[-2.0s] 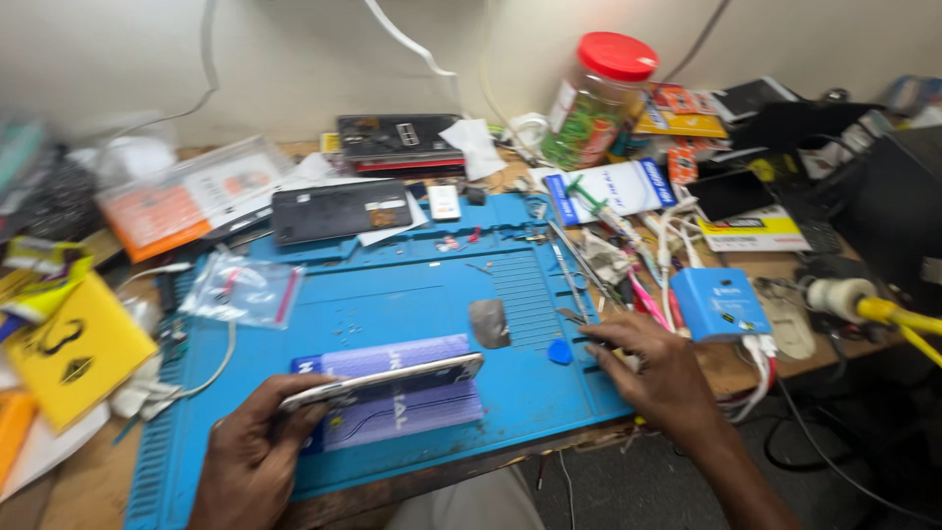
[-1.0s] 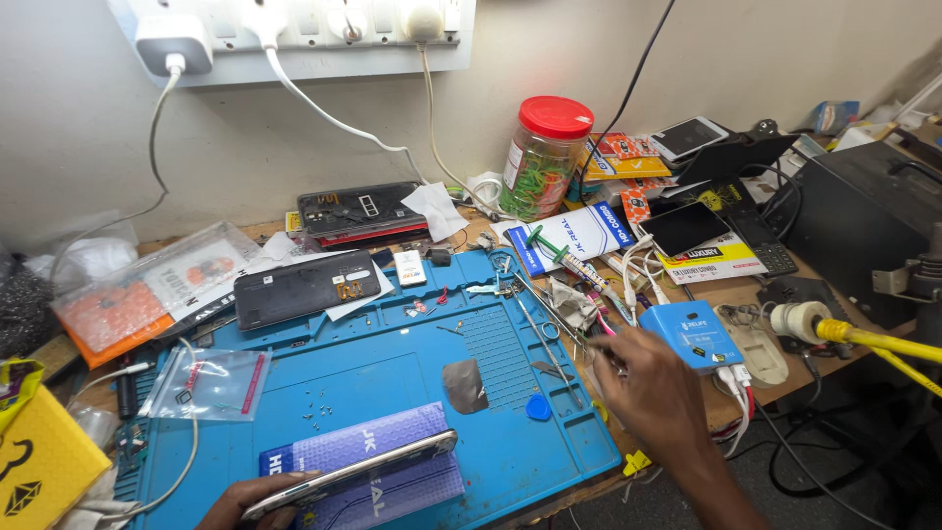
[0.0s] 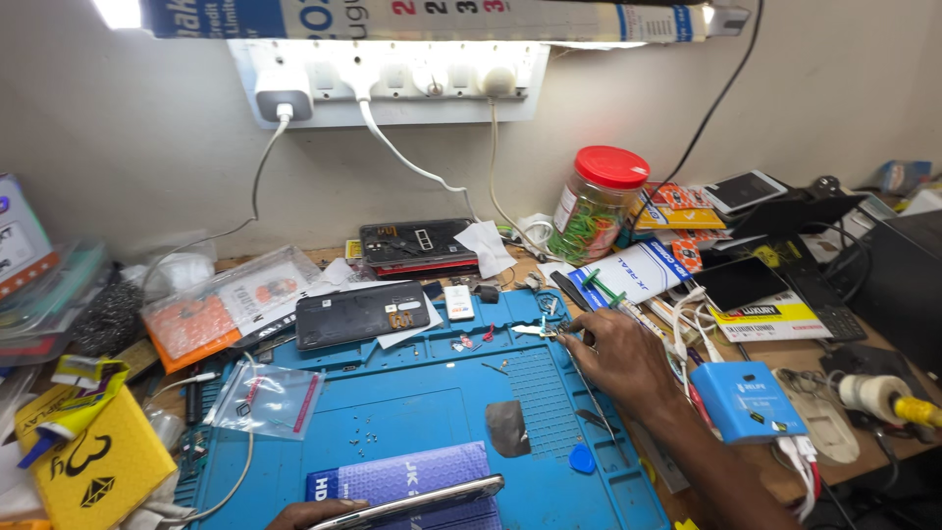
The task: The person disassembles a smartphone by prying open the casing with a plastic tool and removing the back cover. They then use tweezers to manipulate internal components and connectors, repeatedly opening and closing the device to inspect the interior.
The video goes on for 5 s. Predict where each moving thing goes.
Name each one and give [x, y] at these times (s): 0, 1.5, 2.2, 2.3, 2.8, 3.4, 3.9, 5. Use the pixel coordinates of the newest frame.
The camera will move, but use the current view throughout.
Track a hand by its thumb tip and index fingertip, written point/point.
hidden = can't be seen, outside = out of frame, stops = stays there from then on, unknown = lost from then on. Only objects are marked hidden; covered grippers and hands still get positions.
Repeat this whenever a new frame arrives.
smartphone with silver frame: [409, 505] [448, 502] [425, 509] [423, 503] [349, 509] [382, 492] [370, 511] [412, 490]
black phone back cover: [362, 314] [362, 314] [362, 314] [362, 314] [359, 315] [362, 238] [333, 224] [387, 287]
small white battery: [458, 302] [458, 302] [484, 274] [491, 279] [484, 284] [472, 293] stops
left hand: [349, 521]/[365, 498] [366, 525]/[377, 507] outside/[368, 521] outside/[364, 515] [353, 500]/[364, 488] [358, 500]/[366, 485] [367, 504]/[374, 487] [353, 512]/[358, 493]
right hand: [567, 342]/[578, 328] [509, 282]/[504, 261] [478, 297]/[470, 255] [486, 298]/[476, 262] [384, 336]/[371, 303] [401, 239]/[391, 226] [382, 229]/[364, 217] [417, 315]/[407, 316]

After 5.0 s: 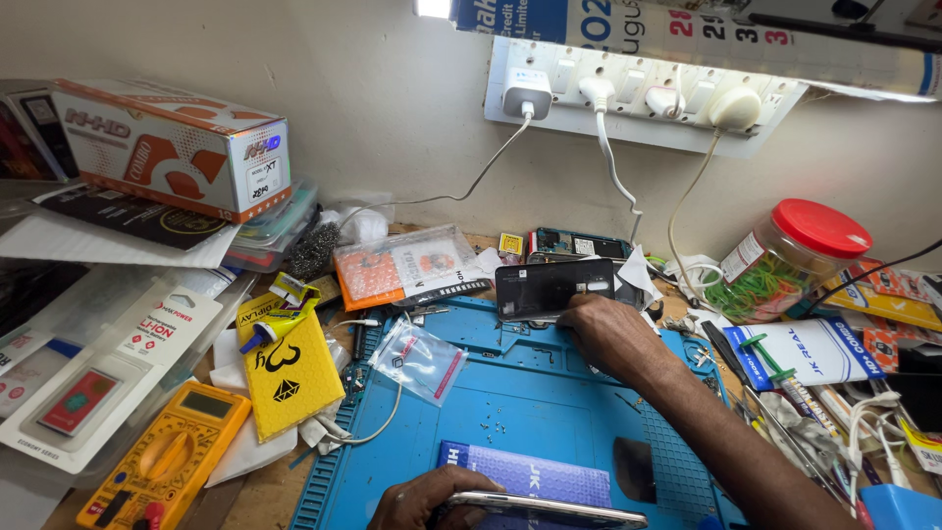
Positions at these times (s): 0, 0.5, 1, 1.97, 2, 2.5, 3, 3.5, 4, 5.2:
smartphone with silver frame: [545, 509] [545, 514] [545, 516] [532, 505] [528, 510] [510, 504] [502, 503] [504, 510] outside [534, 430]
left hand: [483, 506]/[489, 489] [484, 508]/[489, 493] [487, 505]/[493, 485] [487, 517]/[491, 493] [485, 518]/[490, 495] [487, 509]/[492, 481] [484, 503]/[489, 483] [483, 515]/[489, 489] outside/[497, 505] [543, 477]/[539, 421]
right hand: [576, 330]/[563, 327] [577, 339]/[563, 335] [567, 332]/[575, 335] [581, 477]/[573, 456] [573, 485]/[565, 463] [523, 481]/[517, 462] [514, 483]/[505, 459] [505, 506]/[491, 488] [674, 477]/[677, 457] [573, 502]/[561, 482]

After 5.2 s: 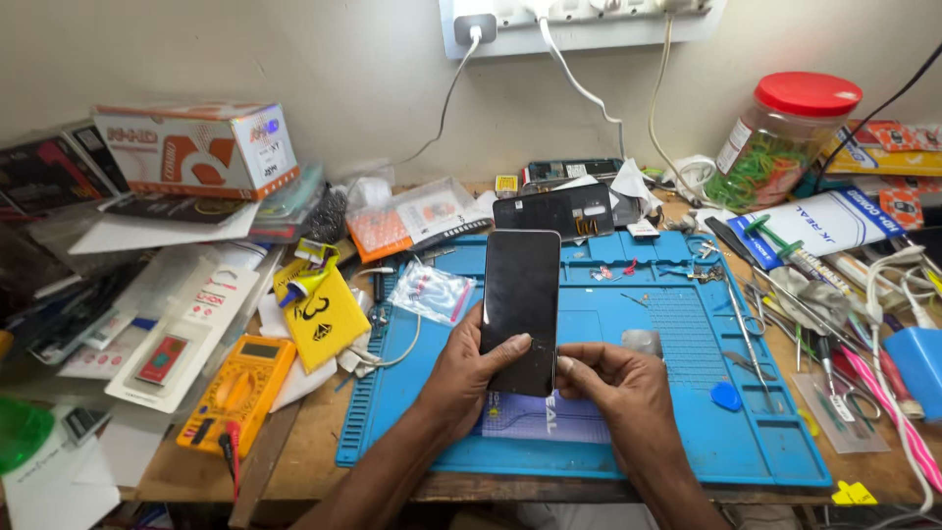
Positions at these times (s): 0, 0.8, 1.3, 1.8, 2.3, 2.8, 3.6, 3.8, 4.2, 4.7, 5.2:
smartphone with silver frame: [521, 311] [525, 315] [524, 308] [525, 311] [522, 310] [514, 321] [513, 311] [529, 303] [557, 372] [553, 361] [558, 367]
left hand: [527, 339]/[524, 302] [532, 339]/[529, 311] [533, 333]/[527, 298] [535, 338]/[530, 303] [531, 333]/[526, 299] [522, 340]/[516, 303] [526, 332]/[513, 293] [493, 306]/[471, 297] [554, 378]/[553, 352] [549, 361]/[543, 353] [563, 372]/[550, 362]
right hand: [565, 363]/[555, 353] [564, 357]/[557, 342] [565, 359]/[557, 343] [560, 357]/[555, 343] [563, 357]/[558, 337] [571, 364]/[574, 345] [550, 386]/[552, 356] [600, 354]/[604, 324] [614, 393]/[610, 357] [666, 354]/[650, 335] [654, 343]/[640, 330]

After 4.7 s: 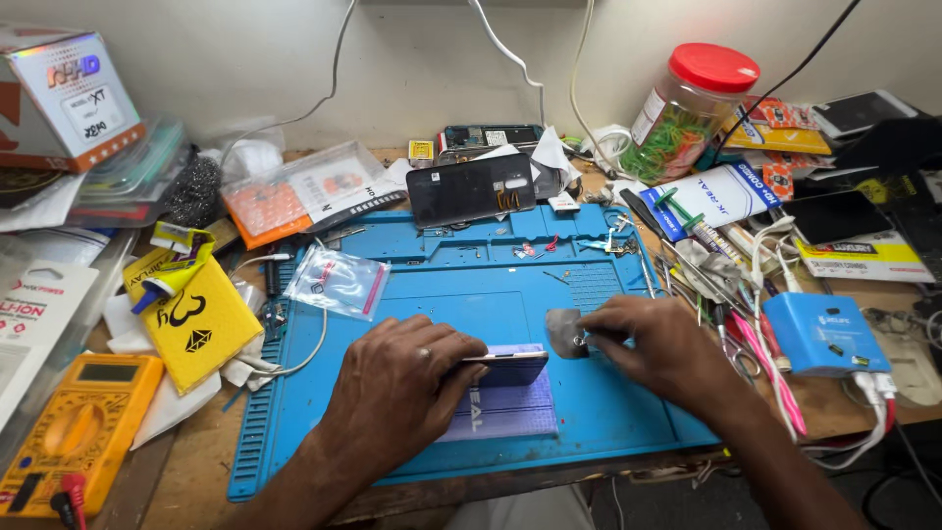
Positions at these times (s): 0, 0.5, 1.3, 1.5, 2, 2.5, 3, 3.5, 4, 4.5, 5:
smartphone with silver frame: [486, 367] [492, 373] [502, 367] [503, 367] [505, 368] [509, 370] [520, 367] [577, 344] [643, 318] [517, 407] [474, 400]
left hand: [482, 368]/[474, 357] [497, 380]/[483, 367] [504, 371]/[493, 359] [504, 371]/[494, 361] [508, 371]/[494, 361] [510, 373]/[503, 358] [514, 368]/[502, 356] unknown
right hand: [598, 344]/[583, 323] [589, 334]/[574, 319] [546, 352]/[544, 335] [545, 353]/[543, 334] [543, 358]/[536, 337] [536, 354]/[536, 344] [562, 345]/[564, 333] [528, 365]/[522, 352] [716, 417]/[694, 388] [582, 353]/[565, 337] [517, 345]/[509, 332]

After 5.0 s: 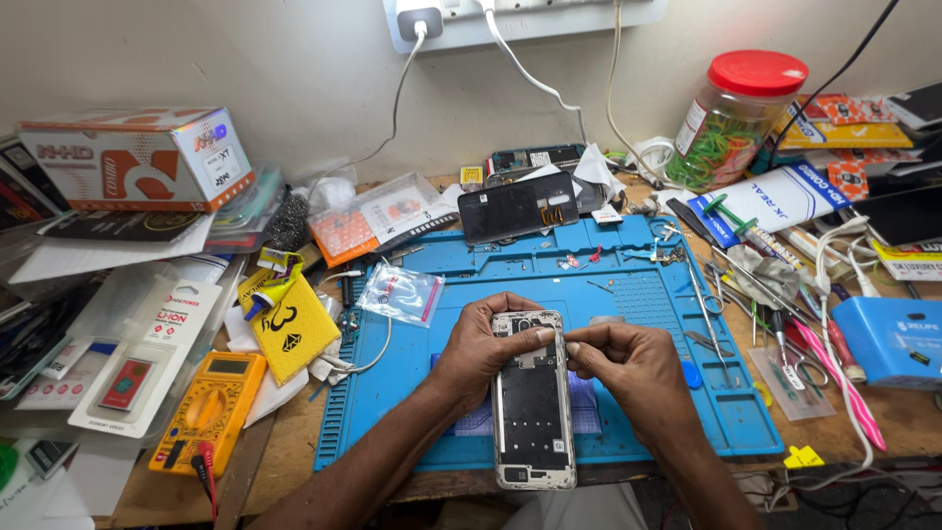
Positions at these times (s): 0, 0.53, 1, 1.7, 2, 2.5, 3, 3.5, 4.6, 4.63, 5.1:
smartphone with silver frame: [533, 400] [534, 401] [533, 401] [531, 402] [528, 403] [529, 405] [538, 383] [553, 337] [512, 301] [513, 309] [518, 314]
left hand: [549, 334]/[542, 317] [550, 335]/[546, 317] [550, 332]/[545, 316] [553, 337]/[550, 322] [553, 338]/[550, 323] [556, 338]/[552, 323] [541, 313]/[537, 298] [510, 347]/[519, 319] [507, 307]/[508, 283] [507, 308]/[509, 285] [514, 299]/[512, 290]
right hand: [573, 350]/[565, 338] [575, 350]/[570, 342] [576, 347]/[570, 341] [572, 346]/[565, 357] [571, 347]/[564, 357] [572, 351]/[566, 362] [569, 381]/[554, 365] [607, 359]/[604, 328] [696, 398]/[694, 375] [695, 395]/[691, 374] [696, 397]/[698, 383]

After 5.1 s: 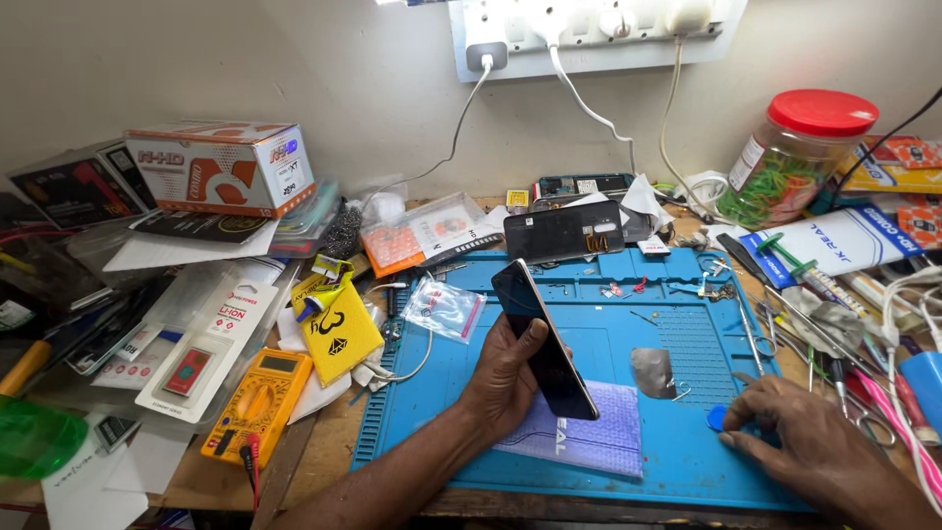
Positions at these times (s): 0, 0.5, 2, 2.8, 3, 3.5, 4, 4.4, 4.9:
blue plastic pry pick: [718, 420] [717, 428] [592, 369] [556, 343] [557, 334] [541, 304] [537, 264] [556, 277] [585, 301]
left hand: [542, 325]/[540, 316] [542, 323]/[543, 310] [554, 334]/[542, 306] [542, 325]/[529, 304] [541, 325]/[529, 302] [546, 325]/[533, 300] [552, 330]/[538, 291] [556, 332]/[539, 287] [539, 304]/[538, 289]
right hand: [729, 439]/[732, 424] [716, 437]/[717, 406] [601, 382]/[607, 365] [583, 354]/[589, 338] [581, 348]/[586, 334] [565, 315]/[574, 298] [557, 275]/[568, 258] [574, 281]/[587, 267] [602, 309]/[615, 294]

